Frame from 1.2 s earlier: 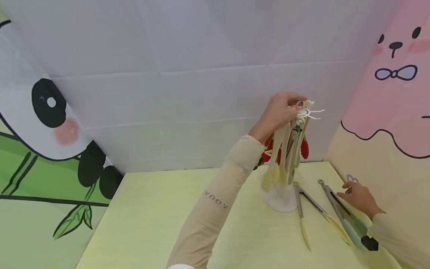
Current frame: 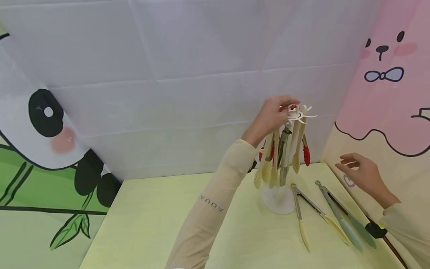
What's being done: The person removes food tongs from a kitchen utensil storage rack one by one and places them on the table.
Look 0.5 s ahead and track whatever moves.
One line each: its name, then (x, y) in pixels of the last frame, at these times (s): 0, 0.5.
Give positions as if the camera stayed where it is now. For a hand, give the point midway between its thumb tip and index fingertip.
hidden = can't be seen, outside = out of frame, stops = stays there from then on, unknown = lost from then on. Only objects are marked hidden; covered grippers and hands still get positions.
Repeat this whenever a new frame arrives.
right hand: (332, 162) (328, 149)

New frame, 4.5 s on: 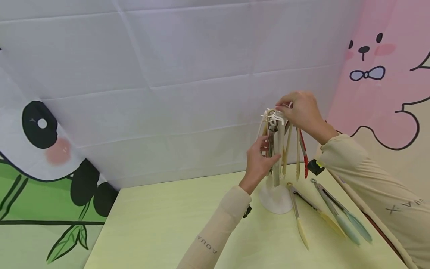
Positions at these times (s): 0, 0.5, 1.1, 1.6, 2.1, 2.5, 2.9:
steel tongs with white tips: (275, 160) (271, 162) (268, 163) (264, 163) (255, 166) (249, 170) (249, 175)
left hand: (269, 145) (267, 148) (264, 148) (259, 147) (252, 148) (245, 150) (243, 153)

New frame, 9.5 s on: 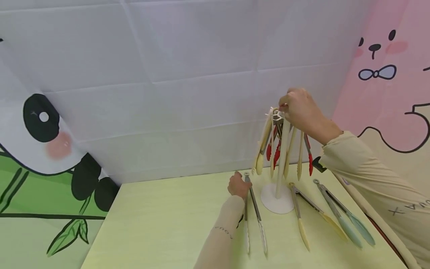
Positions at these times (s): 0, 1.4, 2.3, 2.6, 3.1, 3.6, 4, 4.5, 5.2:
cream plastic tongs: (272, 146) (272, 146) (272, 146) (272, 146) (273, 144) (272, 143) (272, 143) (268, 142) (260, 144)
left hand: (239, 180) (237, 145) (251, 134) (257, 132) (266, 131) (267, 132) (267, 131) (263, 130) (254, 130)

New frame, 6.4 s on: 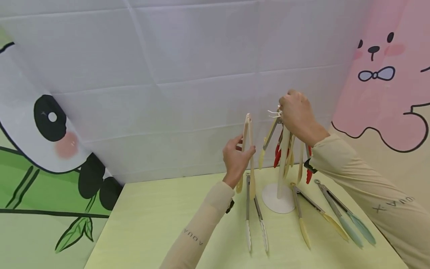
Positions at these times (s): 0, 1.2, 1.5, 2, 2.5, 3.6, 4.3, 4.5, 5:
cream plastic tongs: (247, 155) (238, 170) (235, 176) (233, 182) (233, 187) (232, 194) (232, 200) (232, 202) (233, 207)
left hand: (243, 140) (233, 154) (230, 158) (228, 163) (227, 168) (225, 173) (226, 179) (225, 183) (227, 187)

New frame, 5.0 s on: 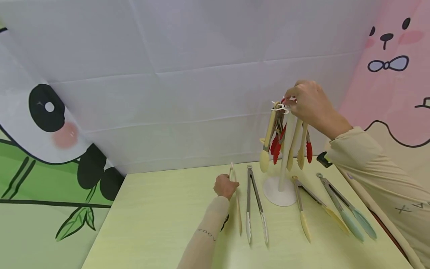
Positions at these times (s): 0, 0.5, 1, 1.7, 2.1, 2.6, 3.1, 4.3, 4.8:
left hand: (228, 180) (228, 183) (228, 185) (227, 184) (222, 181) (226, 173) (234, 164) (245, 149) (259, 143)

